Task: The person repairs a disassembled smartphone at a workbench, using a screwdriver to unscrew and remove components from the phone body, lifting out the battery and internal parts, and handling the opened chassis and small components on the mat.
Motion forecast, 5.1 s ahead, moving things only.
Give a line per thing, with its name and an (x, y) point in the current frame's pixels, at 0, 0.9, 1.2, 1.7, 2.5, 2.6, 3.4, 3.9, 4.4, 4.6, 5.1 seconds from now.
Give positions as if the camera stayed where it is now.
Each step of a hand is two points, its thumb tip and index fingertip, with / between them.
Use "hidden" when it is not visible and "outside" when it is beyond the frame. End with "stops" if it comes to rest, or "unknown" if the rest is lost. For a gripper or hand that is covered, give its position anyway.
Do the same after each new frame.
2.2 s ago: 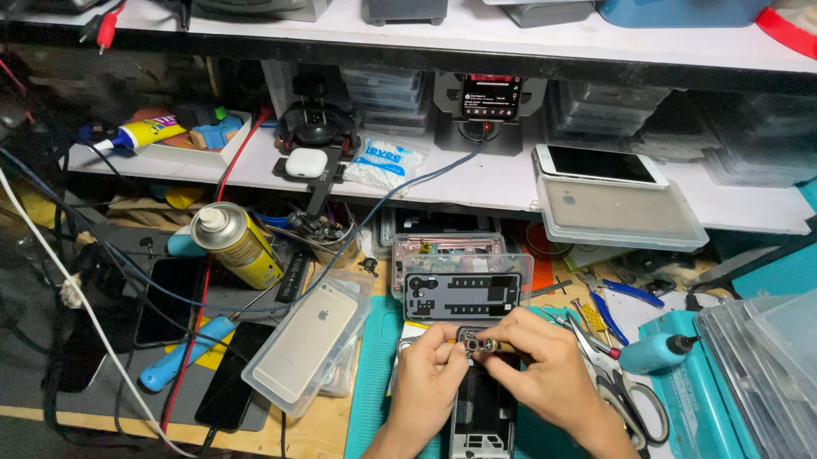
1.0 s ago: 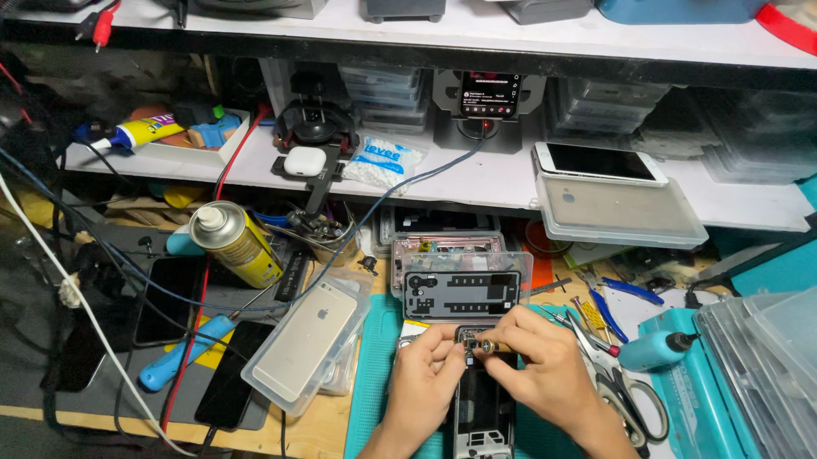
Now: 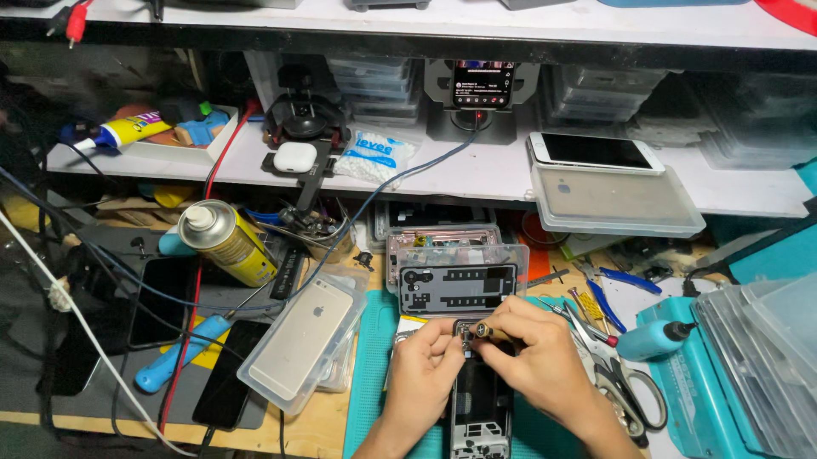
opened smartphone chassis: (481, 391) (472, 395) (473, 399) (469, 408) (469, 408) (470, 408) (475, 403) (475, 405) (478, 406) (480, 404) (465, 399)
brass precision screwdriver: (494, 333) (486, 337) (485, 343) (477, 357) (473, 360) (474, 359) (479, 353) (477, 356) (477, 355) (480, 354) (564, 328)
left hand: (462, 341)/(470, 330) (448, 348)/(458, 338) (449, 350)/(459, 343) (447, 358)/(458, 350) (448, 358)/(459, 349) (449, 358)/(461, 351) (453, 353)/(464, 346) (455, 352)/(465, 346) (453, 356)/(464, 349) (457, 353)/(470, 343) (438, 349)/(451, 331)
right hand: (480, 347)/(480, 329) (465, 351)/(471, 338) (466, 352)/(474, 344) (471, 363)/(466, 350) (474, 370)/(472, 348) (475, 368)/(473, 349) (478, 361)/(474, 343) (476, 364)/(472, 346) (476, 365)/(474, 347) (478, 364)/(479, 342) (580, 329)/(563, 333)

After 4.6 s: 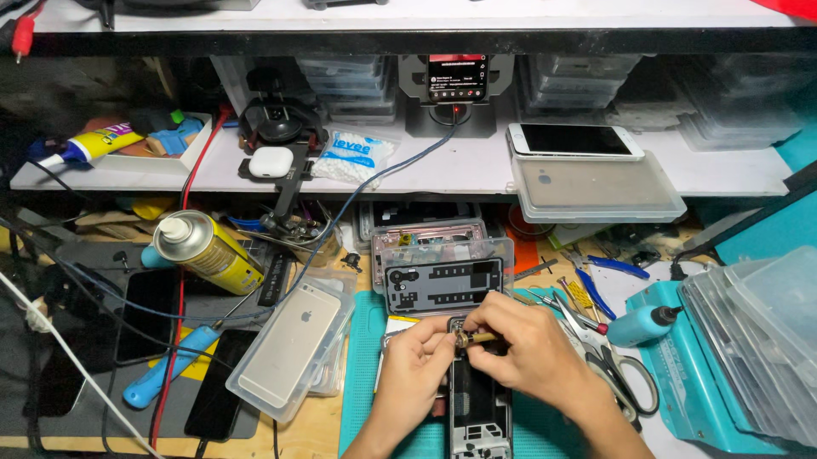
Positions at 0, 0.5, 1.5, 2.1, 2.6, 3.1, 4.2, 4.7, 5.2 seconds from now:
opened smartphone chassis: (480, 389) (464, 385) (464, 390) (460, 386) (468, 396) (444, 385) (457, 383) (466, 405) (473, 407)
brass precision screwdriver: (477, 337) (563, 305) (552, 316) (473, 365) (458, 350) (505, 331) (473, 360) (479, 353) (479, 352)
left hand: (454, 338)/(467, 327) (434, 335)/(447, 316) (432, 338)/(449, 321) (424, 334)/(438, 314) (441, 345)/(455, 330) (406, 332)/(420, 312) (424, 326)/(439, 308) (442, 342)/(459, 319) (451, 350)/(463, 332)
right hand: (476, 348)/(476, 324) (580, 305)/(562, 310) (570, 319)/(548, 317) (462, 374)/(465, 350) (459, 358)/(460, 341) (500, 340)/(505, 327) (469, 372)/(465, 347) (475, 361)/(470, 337) (478, 359)/(471, 340)

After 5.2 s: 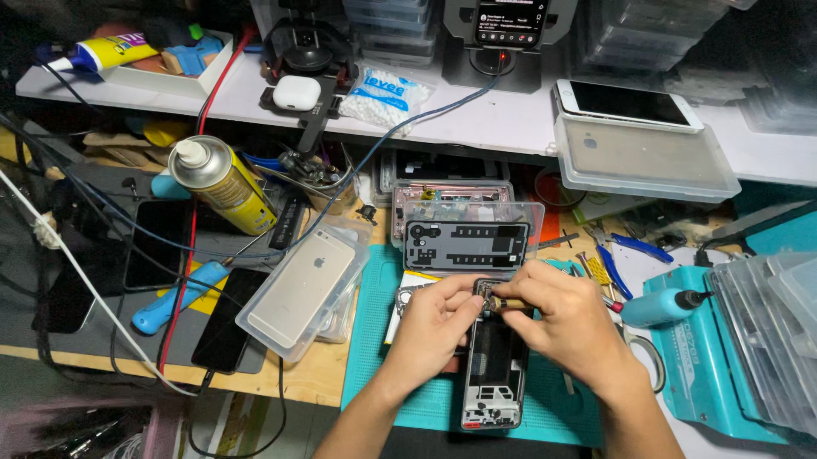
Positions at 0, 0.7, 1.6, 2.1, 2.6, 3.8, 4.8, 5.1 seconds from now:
opened smartphone chassis: (495, 356) (493, 354) (490, 352) (498, 359) (492, 354) (484, 346) (473, 335) (467, 333)
brass precision screwdriver: (509, 303) (522, 301) (517, 298) (523, 302) (518, 303) (570, 298) (530, 295) (522, 298)
left hand: (479, 299)/(492, 284) (472, 296)/(484, 288) (483, 304)/(489, 290) (475, 304)/(484, 295) (476, 308)/(488, 296) (454, 295)/(470, 286) (443, 281)/(454, 278) (436, 277)/(447, 265)
right hand: (508, 310)/(504, 291) (509, 304)/(506, 281) (498, 301)/(516, 309) (499, 300)/(511, 308) (497, 305)/(510, 311) (537, 286)/(540, 274) (502, 301)/(499, 300) (496, 302)/(492, 304)

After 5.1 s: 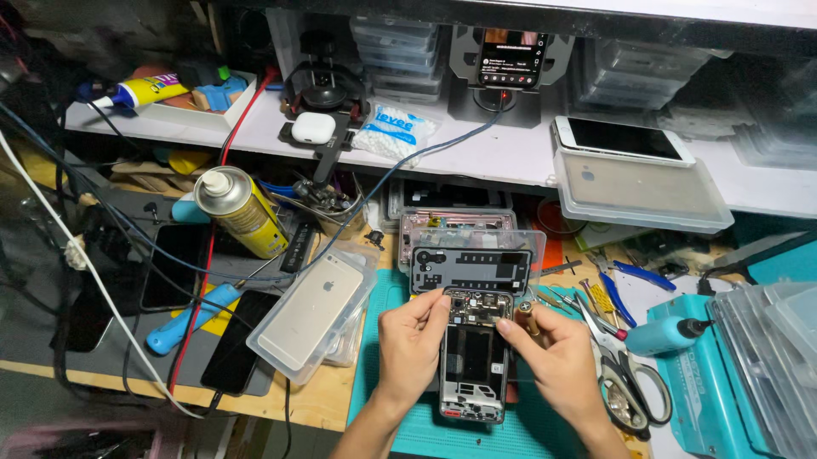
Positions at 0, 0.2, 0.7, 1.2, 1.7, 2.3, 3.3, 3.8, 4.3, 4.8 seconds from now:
opened smartphone chassis: (476, 356) (478, 355) (478, 357) (475, 370) (427, 331) (401, 329) (425, 341) (454, 347) (478, 360) (478, 351)
brass precision screwdriver: (530, 321) (534, 318) (536, 320) (536, 323) (566, 309) (511, 312) (491, 314) (528, 310) (497, 321) (535, 310)
left hand: (446, 300)/(457, 289) (449, 302)/(461, 293) (464, 313)/(465, 296) (458, 313)/(457, 306) (398, 287)/(403, 269) (375, 300)/(373, 266) (407, 316)/(403, 269) (434, 315)/(433, 272) (465, 328)/(465, 283) (458, 323)/(459, 278)
right hand: (504, 325)/(501, 326) (508, 323)/(501, 317) (508, 325)/(505, 322) (508, 332)/(504, 331) (540, 309)/(538, 302) (501, 318)/(506, 313) (488, 321)/(494, 316) (499, 316)/(504, 307) (488, 329)/(490, 311) (513, 311)/(516, 301)

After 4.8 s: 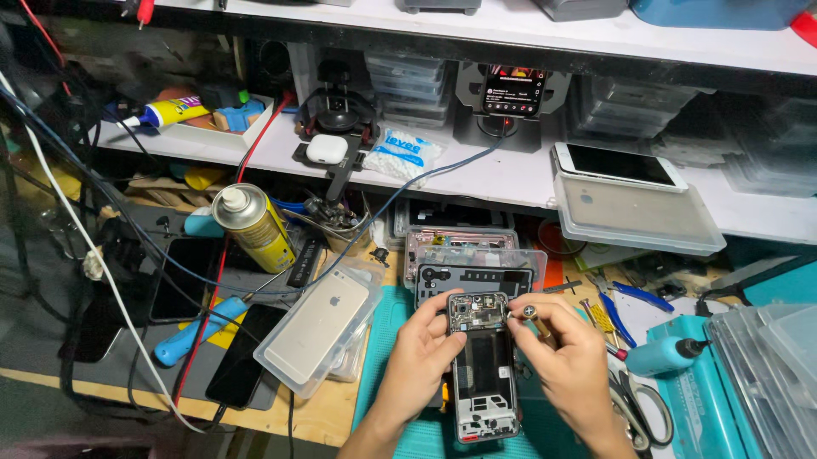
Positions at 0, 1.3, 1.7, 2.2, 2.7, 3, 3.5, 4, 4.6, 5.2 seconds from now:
opened smartphone chassis: (483, 365) (487, 385) (487, 384) (486, 384) (487, 384) (485, 380) (488, 377) stops
brass precision screwdriver: (537, 324) (487, 345) (497, 344) (490, 346) (489, 343) (516, 336) (522, 331) (526, 327) stops
left hand: (463, 337)/(464, 293) (469, 342)/(469, 299) (464, 336)/(469, 301) (466, 340)/(471, 302) (467, 339)/(471, 302) (463, 336)/(468, 300) (467, 337)/(471, 299) (471, 339)/(475, 299) stops
right hand: (516, 325)/(519, 316) (485, 352)/(481, 324) (488, 348)/(489, 324) (483, 350)/(480, 334) (484, 351)/(485, 331) (496, 343)/(499, 317) (488, 343)/(498, 298) (487, 338)/(493, 303) (488, 340)/(490, 309) (490, 340)/(494, 300)

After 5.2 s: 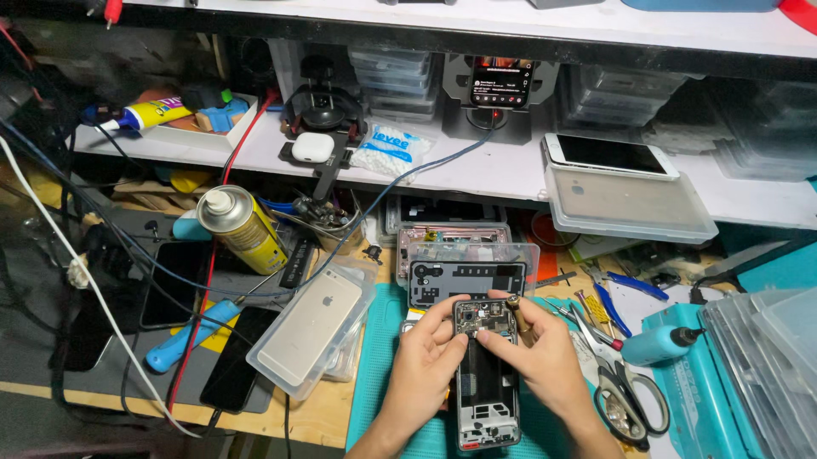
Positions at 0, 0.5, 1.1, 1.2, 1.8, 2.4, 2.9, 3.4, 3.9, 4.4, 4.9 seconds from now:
opened smartphone chassis: (486, 372) (488, 371) (486, 371) (485, 370) (432, 330) (430, 333) (438, 341) (472, 374) (478, 377) (482, 379) (484, 382)
brass precision screwdriver: (520, 319) (521, 317) (520, 317) (520, 317) (573, 301) (526, 328) (548, 325) (542, 321) (517, 317) (496, 317) (489, 330)
left hand: (465, 338)/(470, 299) (465, 337)/(472, 300) (467, 336)/(475, 297) (467, 337)/(475, 297) (400, 294)/(404, 261) (396, 294)/(405, 266) (406, 306)/(400, 263) (448, 333)/(444, 281) (459, 342)/(459, 288) (462, 341)/(464, 289) (466, 340)/(467, 288)
right hand: (483, 336)/(487, 295) (485, 330)/(487, 297) (482, 331)/(485, 301) (482, 330)/(485, 301) (545, 299)/(547, 295) (522, 340)/(526, 331) (532, 334)/(539, 323) (511, 324)/(513, 310) (505, 322)/(502, 306) (489, 320)/(488, 310) (493, 331)/(486, 311)

